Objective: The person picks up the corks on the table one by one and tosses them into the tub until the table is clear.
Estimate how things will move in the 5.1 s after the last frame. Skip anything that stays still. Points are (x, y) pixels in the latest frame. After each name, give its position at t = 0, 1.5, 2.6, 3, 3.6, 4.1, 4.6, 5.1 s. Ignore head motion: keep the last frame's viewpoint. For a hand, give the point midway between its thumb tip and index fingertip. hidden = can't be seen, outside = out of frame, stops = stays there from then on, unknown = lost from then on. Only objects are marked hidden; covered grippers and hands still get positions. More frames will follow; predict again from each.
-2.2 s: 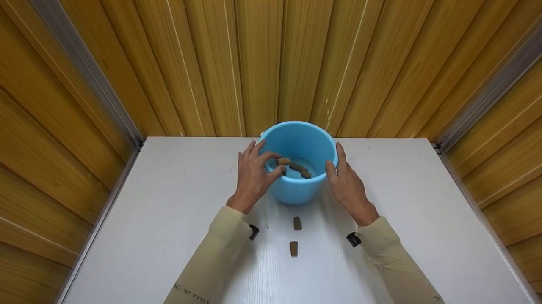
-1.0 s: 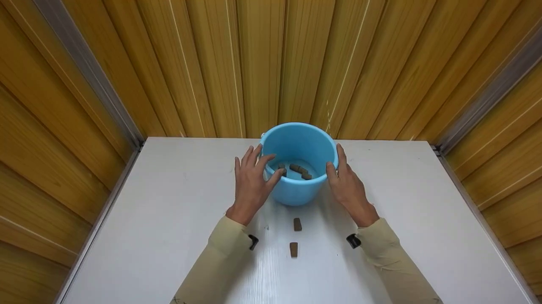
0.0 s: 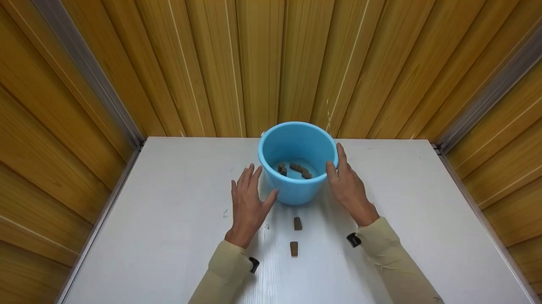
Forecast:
brown cork: (294, 248) (294, 248) (294, 248) (294, 248) (296, 250) (294, 246) (291, 241) (283, 228)
left hand: (274, 182) (296, 229) (299, 242) (301, 246) (303, 253) (299, 249) (295, 243) (289, 231)

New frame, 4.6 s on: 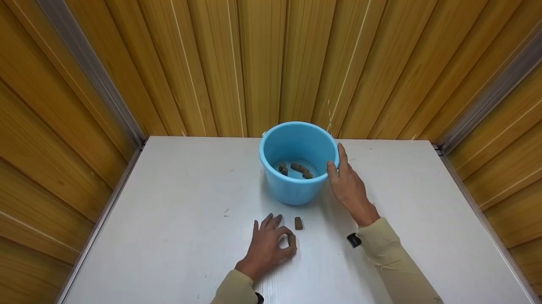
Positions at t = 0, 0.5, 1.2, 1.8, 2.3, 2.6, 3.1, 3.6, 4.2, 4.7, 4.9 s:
brown cork: (291, 241) (284, 228) (270, 203) (265, 193) (263, 185) (264, 180) (266, 175) (269, 168) (273, 164) (276, 161) (277, 160)
left hand: (296, 242) (289, 230) (276, 206) (270, 196) (269, 187) (269, 183) (271, 177) (275, 170) (279, 166) (281, 164) (283, 164)

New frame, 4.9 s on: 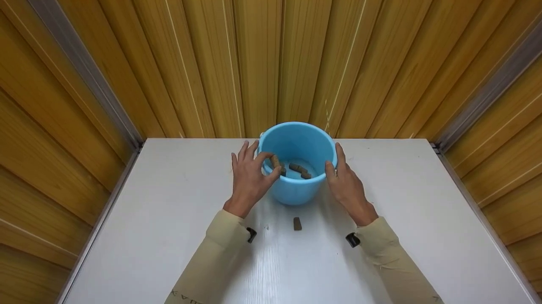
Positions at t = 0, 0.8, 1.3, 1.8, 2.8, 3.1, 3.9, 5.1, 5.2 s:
brown cork: (275, 161) (276, 161) (290, 171) stops
left hand: (281, 164) (282, 164) (281, 163) (279, 164) (270, 170) (269, 175) (279, 195) (293, 213) (295, 215)

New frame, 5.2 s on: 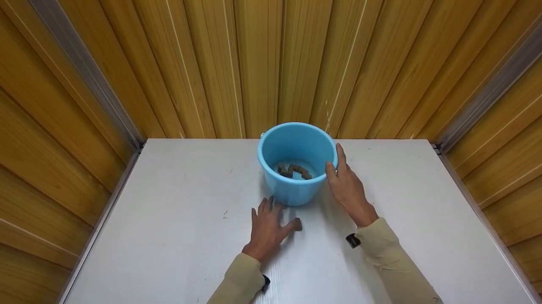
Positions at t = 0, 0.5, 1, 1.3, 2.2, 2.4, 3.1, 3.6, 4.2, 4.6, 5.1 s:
brown cork: (298, 225) (298, 225) (298, 225) (297, 224) (297, 224) (295, 225) (275, 217) (264, 202) (262, 176) (273, 165) (282, 160)
left hand: (296, 215) (299, 219) (301, 223) (300, 225) (300, 226) (299, 226) (280, 220) (269, 206) (267, 178) (278, 167) (287, 163)

